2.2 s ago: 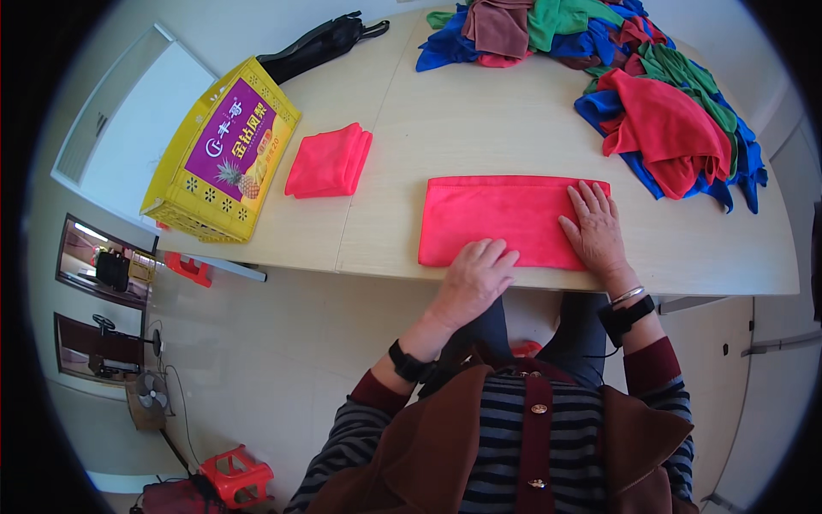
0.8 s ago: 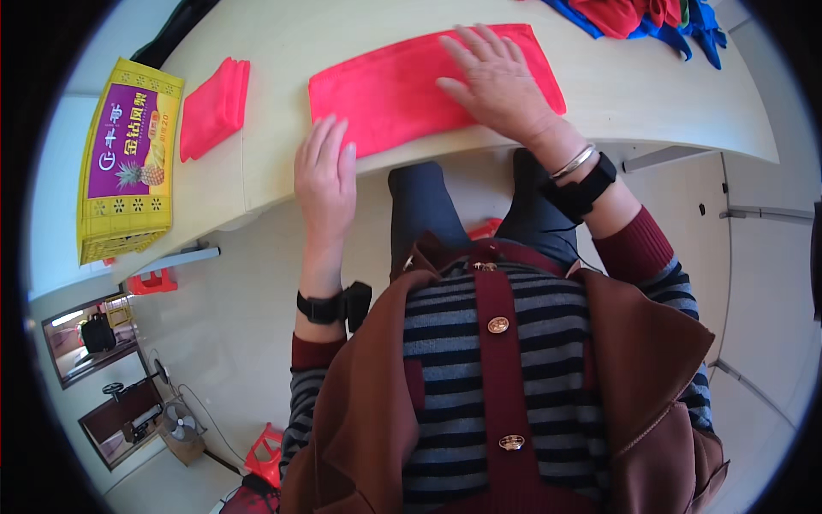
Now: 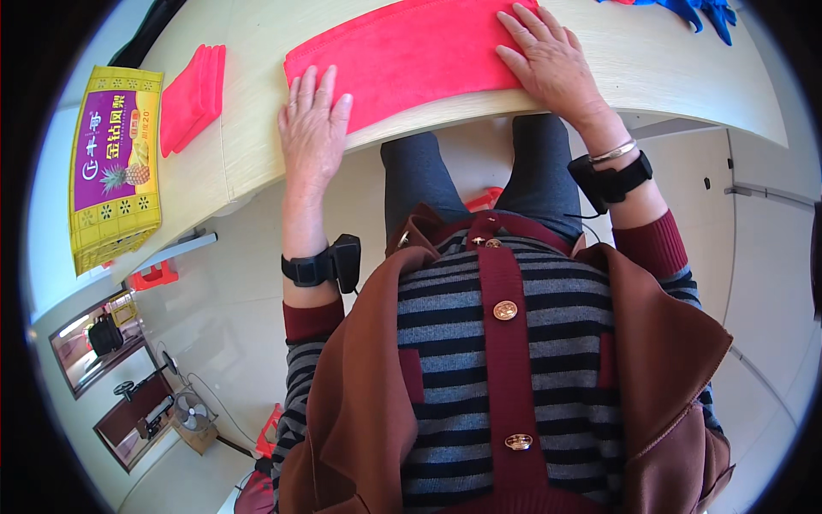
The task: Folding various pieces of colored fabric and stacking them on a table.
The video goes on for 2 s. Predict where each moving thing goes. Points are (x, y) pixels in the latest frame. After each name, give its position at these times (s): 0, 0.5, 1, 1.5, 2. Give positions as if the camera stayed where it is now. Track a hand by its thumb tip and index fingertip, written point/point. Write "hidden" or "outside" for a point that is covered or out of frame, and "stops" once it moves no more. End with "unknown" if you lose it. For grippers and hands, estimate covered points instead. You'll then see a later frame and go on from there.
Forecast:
left hand: (350, 98)/(329, 68) (389, 90)/(369, 56) outside/(490, 501) outside unknown
right hand: (502, 53)/(509, 13) (421, 100)/(412, 55) (483, 84)/(477, 39) unknown

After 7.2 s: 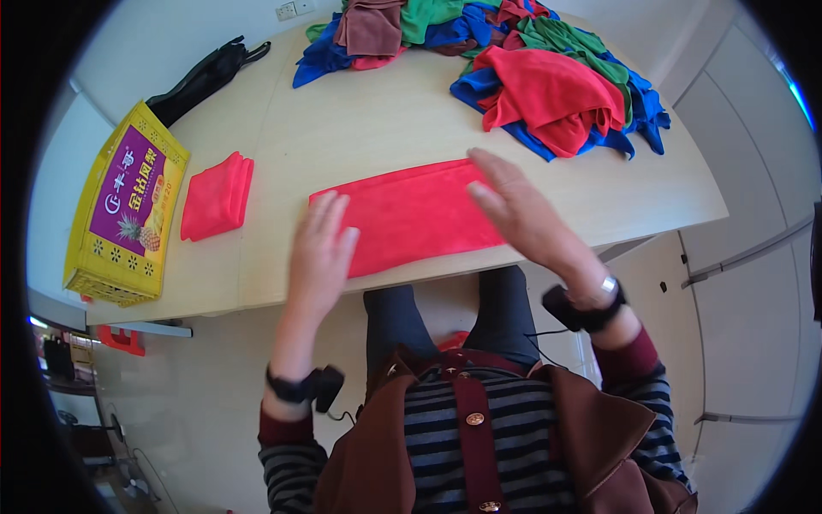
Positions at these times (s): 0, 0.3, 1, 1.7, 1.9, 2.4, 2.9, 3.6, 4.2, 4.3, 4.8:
pinkish-red cloth: (416, 217) (416, 217) (416, 217) (416, 217) (416, 217) (416, 217) (420, 215) (457, 209) stops
left hand: (349, 230)/(339, 197) (376, 235)/(358, 200) (397, 231)/(393, 213) outside (527, 500)/(532, 450) (336, 227)/(316, 232) (332, 203)/(329, 181) (469, 176)/(451, 139) (447, 180)/(445, 161) (447, 197)/(446, 171) (454, 228)/(443, 188)
right hand: (472, 194)/(476, 156) (452, 200)/(462, 164) (419, 233)/(419, 196) (456, 202)/(463, 173) unknown

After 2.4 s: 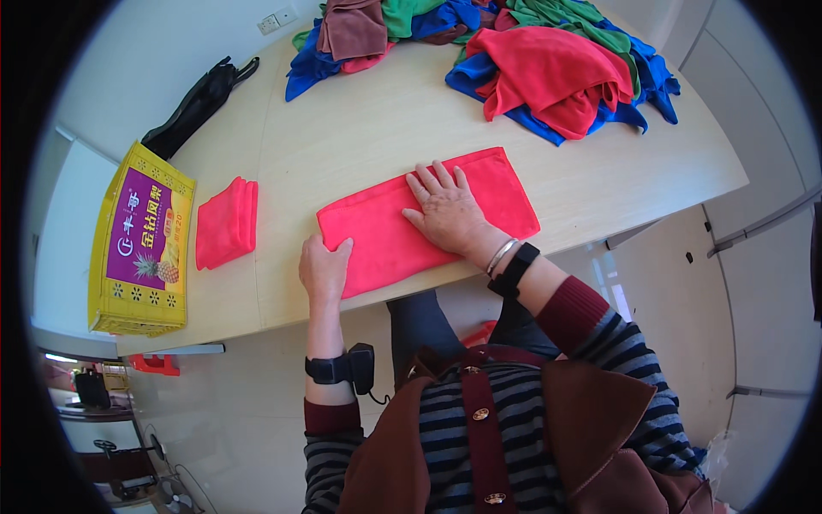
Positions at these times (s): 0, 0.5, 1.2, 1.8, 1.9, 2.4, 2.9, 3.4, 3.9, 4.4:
pinkish-red cloth: (425, 218) (426, 219) (466, 206) stops
left hand: (344, 239)/(324, 246) (332, 221)/(327, 196) (474, 170)/(449, 132) (450, 178)/(446, 157) (453, 196)/(449, 168) (464, 228)/(447, 186) (450, 216)/(437, 181) (452, 257)/(441, 215) (433, 245)/(435, 219) (429, 255)/(431, 230)
right hand: (405, 208)/(409, 169) (404, 211)/(408, 175) (447, 297)/(433, 265) (457, 297)/(447, 267) (446, 247)/(441, 216) unknown

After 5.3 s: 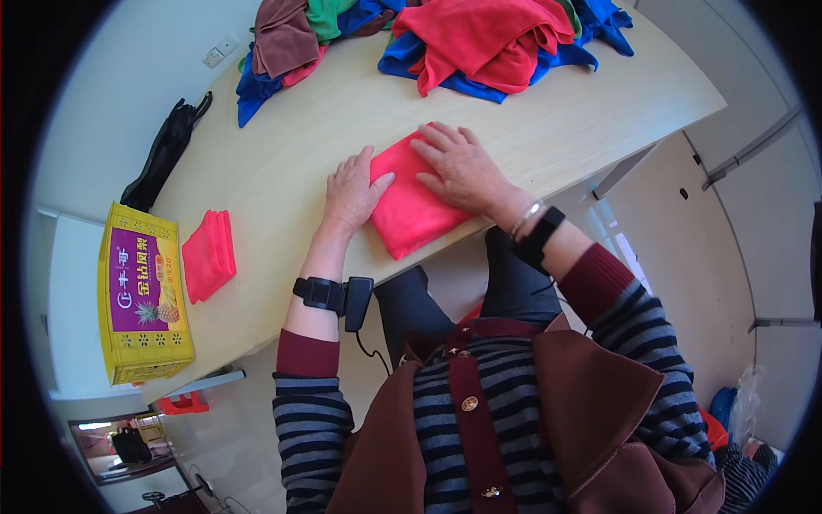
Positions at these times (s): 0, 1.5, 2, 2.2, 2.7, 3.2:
pinkish-red cloth: (414, 194) (362, 209) (362, 211) (362, 208) (372, 217) (372, 217)
left hand: (386, 173)/(367, 155) (341, 155)/(349, 150) (367, 153)/(373, 146) (366, 149)/(371, 136) (347, 163)/(345, 148) (359, 205)/(330, 186)
right hand: (424, 171)/(418, 140) (401, 239)/(398, 224) (396, 229)/(408, 236) (401, 235)/(413, 237) (421, 224)/(431, 222) (381, 210)/(385, 168)

